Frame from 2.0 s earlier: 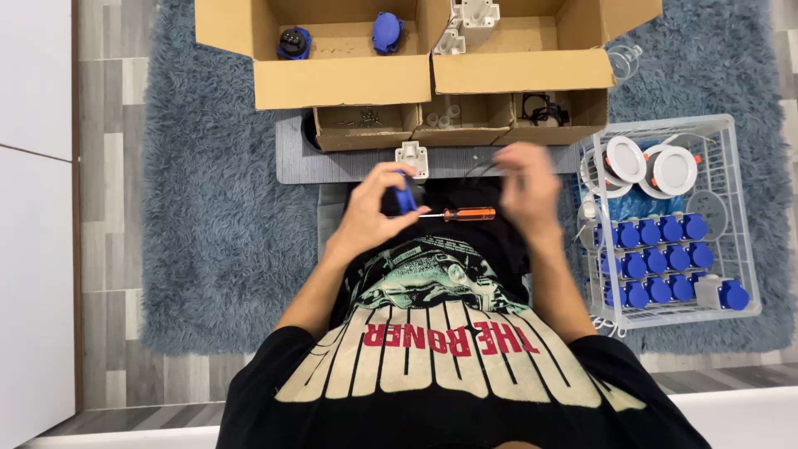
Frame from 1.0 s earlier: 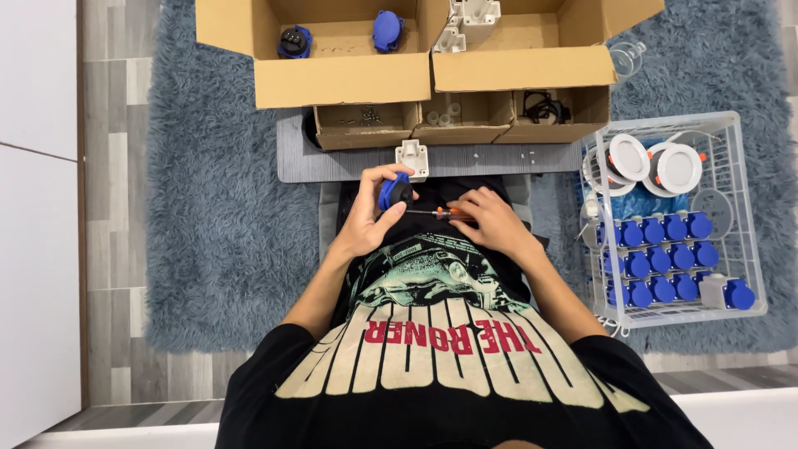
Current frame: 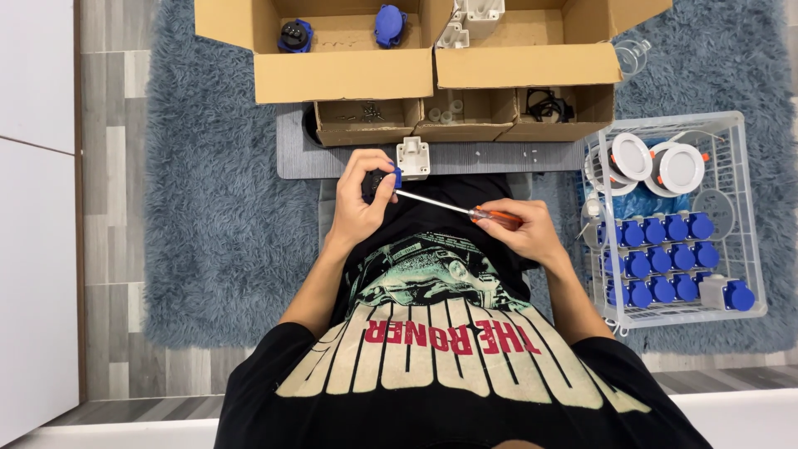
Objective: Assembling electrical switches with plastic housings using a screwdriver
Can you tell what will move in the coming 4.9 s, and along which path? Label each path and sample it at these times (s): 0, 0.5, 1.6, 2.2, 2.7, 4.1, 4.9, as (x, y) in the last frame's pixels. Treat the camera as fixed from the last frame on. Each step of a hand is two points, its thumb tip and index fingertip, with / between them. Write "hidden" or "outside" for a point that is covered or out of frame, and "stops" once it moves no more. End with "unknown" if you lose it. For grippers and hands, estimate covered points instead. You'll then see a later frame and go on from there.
blue socket with hinged lid: (380, 183) (381, 182) (378, 178) (376, 174) (378, 178) (368, 172) (364, 172)
orange-handled screwdriver: (464, 211) (467, 208) (456, 210) (456, 208) (452, 213) (442, 209) (439, 212)
left hand: (392, 174)/(394, 168) (400, 170)/(395, 174) (399, 166)/(390, 169) (397, 164)/(388, 166) (401, 165)/(392, 171) (385, 153)/(382, 168) (383, 152)/(379, 165)
right hand: (481, 221)/(481, 211) (481, 217)/(480, 204) (468, 224)/(467, 213) (469, 223)/(467, 214) (473, 218)/(459, 221) (454, 223)/(454, 210) (453, 227)/(444, 221)

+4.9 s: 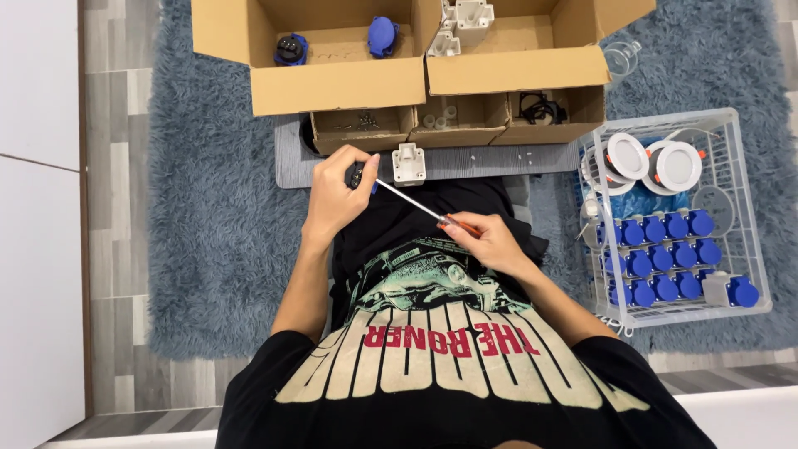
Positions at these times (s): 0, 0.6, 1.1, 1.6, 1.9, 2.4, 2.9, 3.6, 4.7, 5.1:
right hand: (449, 229)/(440, 224) (450, 230)/(444, 226) (452, 237)/(448, 225) (455, 229)/(443, 245) (450, 227)/(438, 241) (449, 231)/(437, 232) (456, 229)/(440, 244) (458, 236)/(451, 225) (450, 240)/(446, 225) (442, 237)/(436, 237)

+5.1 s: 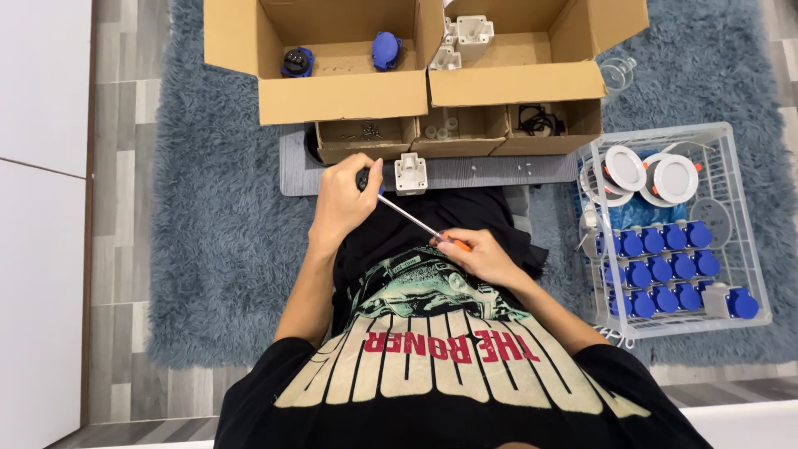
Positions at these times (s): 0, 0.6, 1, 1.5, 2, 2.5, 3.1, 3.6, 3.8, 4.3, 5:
blue socket with hinged lid: (367, 180) (359, 176) (355, 178) (332, 178) (408, 207) (417, 221) (415, 223) (414, 221) (412, 225) (420, 217) (423, 209)
left hand: (379, 161)/(375, 179) (368, 156)/(369, 175) (364, 157)/(367, 177) (365, 193)/(340, 153) (401, 190)/(422, 185) (401, 190)/(426, 206) (400, 192)/(426, 208) (397, 191)/(425, 210) (398, 195)/(418, 219) (408, 194)/(428, 206) (421, 209)/(423, 192)
right hand: (441, 244)/(435, 244) (436, 236)/(430, 236) (431, 244)/(426, 234) (444, 225)/(444, 210) (411, 230)/(419, 186) (404, 240)/(414, 194) (416, 243)/(417, 201) (420, 243)/(416, 205) (456, 208)/(426, 207) (409, 237)/(423, 192) (413, 224)/(430, 187)

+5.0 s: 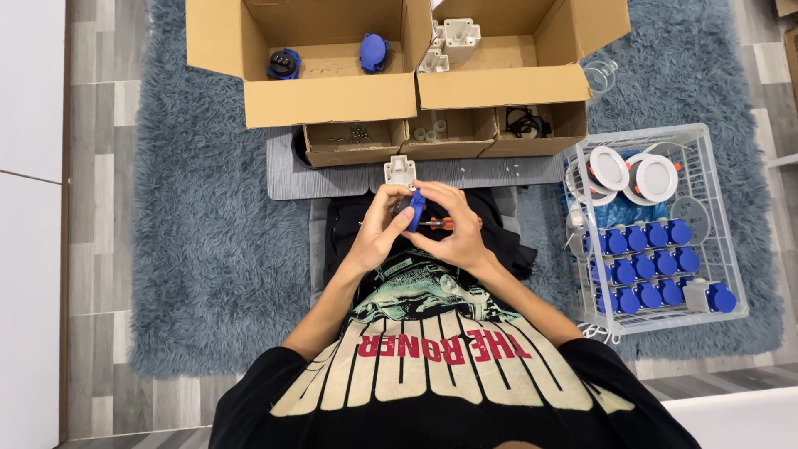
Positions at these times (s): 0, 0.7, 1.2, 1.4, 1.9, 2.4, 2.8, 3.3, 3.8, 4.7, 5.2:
left hand: (411, 211)/(413, 195) (406, 205)/(418, 197) (397, 199)/(422, 204) (399, 200)/(422, 204) (397, 200)/(420, 206) (396, 199)/(419, 206) (395, 195)/(423, 209) (408, 206)/(425, 197) (409, 204)/(431, 196) (399, 197)/(427, 196) (396, 200)/(425, 198)
right hand: (404, 226)/(420, 189) (403, 235)/(420, 194) (423, 240)/(420, 199) (423, 240)/(420, 199) (426, 240)/(419, 200) (432, 237)/(420, 202) (461, 193)/(436, 197) (400, 235)/(419, 190) (401, 236)/(421, 192) (402, 249)/(421, 198) (411, 250)/(417, 200)

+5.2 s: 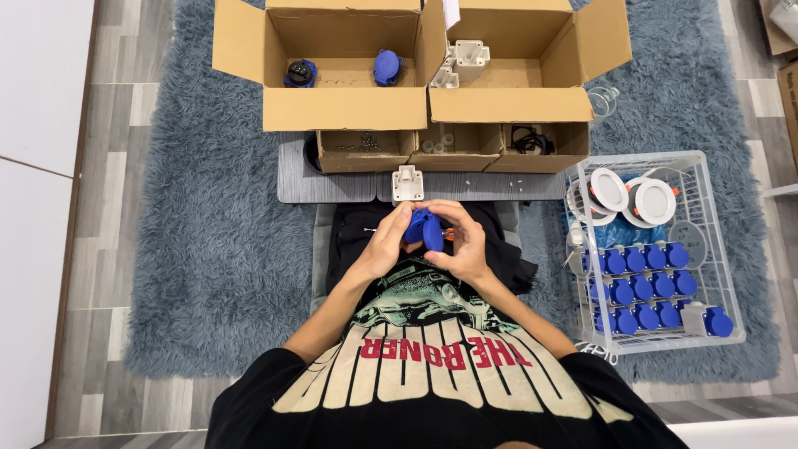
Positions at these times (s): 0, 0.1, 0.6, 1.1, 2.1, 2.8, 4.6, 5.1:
left hand: (404, 208)/(432, 208) (404, 205)/(432, 206) (404, 207)/(432, 211) (407, 209)/(433, 212) (404, 207)/(430, 219) (408, 207)/(430, 228) (329, 148)/(324, 148) (379, 199)/(373, 179)
right hand: (417, 256)/(425, 208) (435, 250)/(428, 208) (456, 227)/(435, 206) (466, 218)/(429, 207) (467, 217)/(428, 209) (469, 206)/(434, 215) (457, 215)/(466, 199) (445, 209)/(443, 208)

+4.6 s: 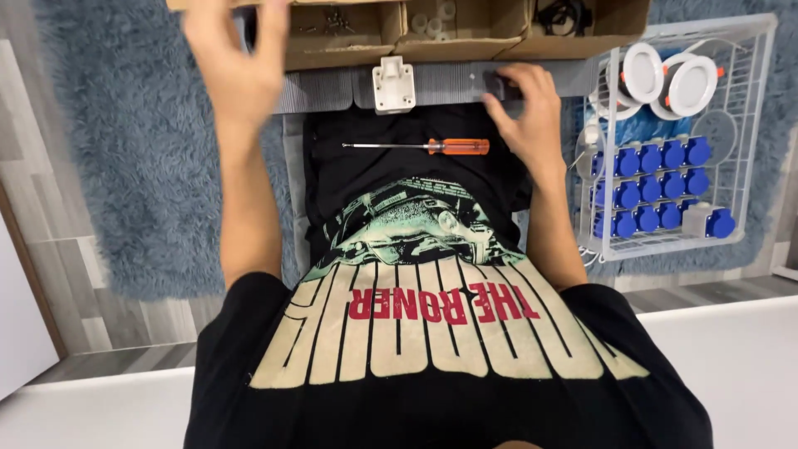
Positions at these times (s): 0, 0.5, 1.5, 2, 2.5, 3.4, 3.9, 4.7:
white plastic housing: (394, 86) (394, 86) (399, 51) (402, 56) (404, 57) stops
left hand: outside (375, 83)/(365, 50) (412, 79)/(388, 27) (416, 79)/(390, 29) (418, 80)/(391, 30) (418, 82)/(391, 35) stops
right hand: (485, 97)/(501, 72) (466, 86)/(465, 85) (401, 34)/(392, 28) (403, 40)/(394, 37) (404, 41)/(393, 37) (406, 45)/(396, 41) stops

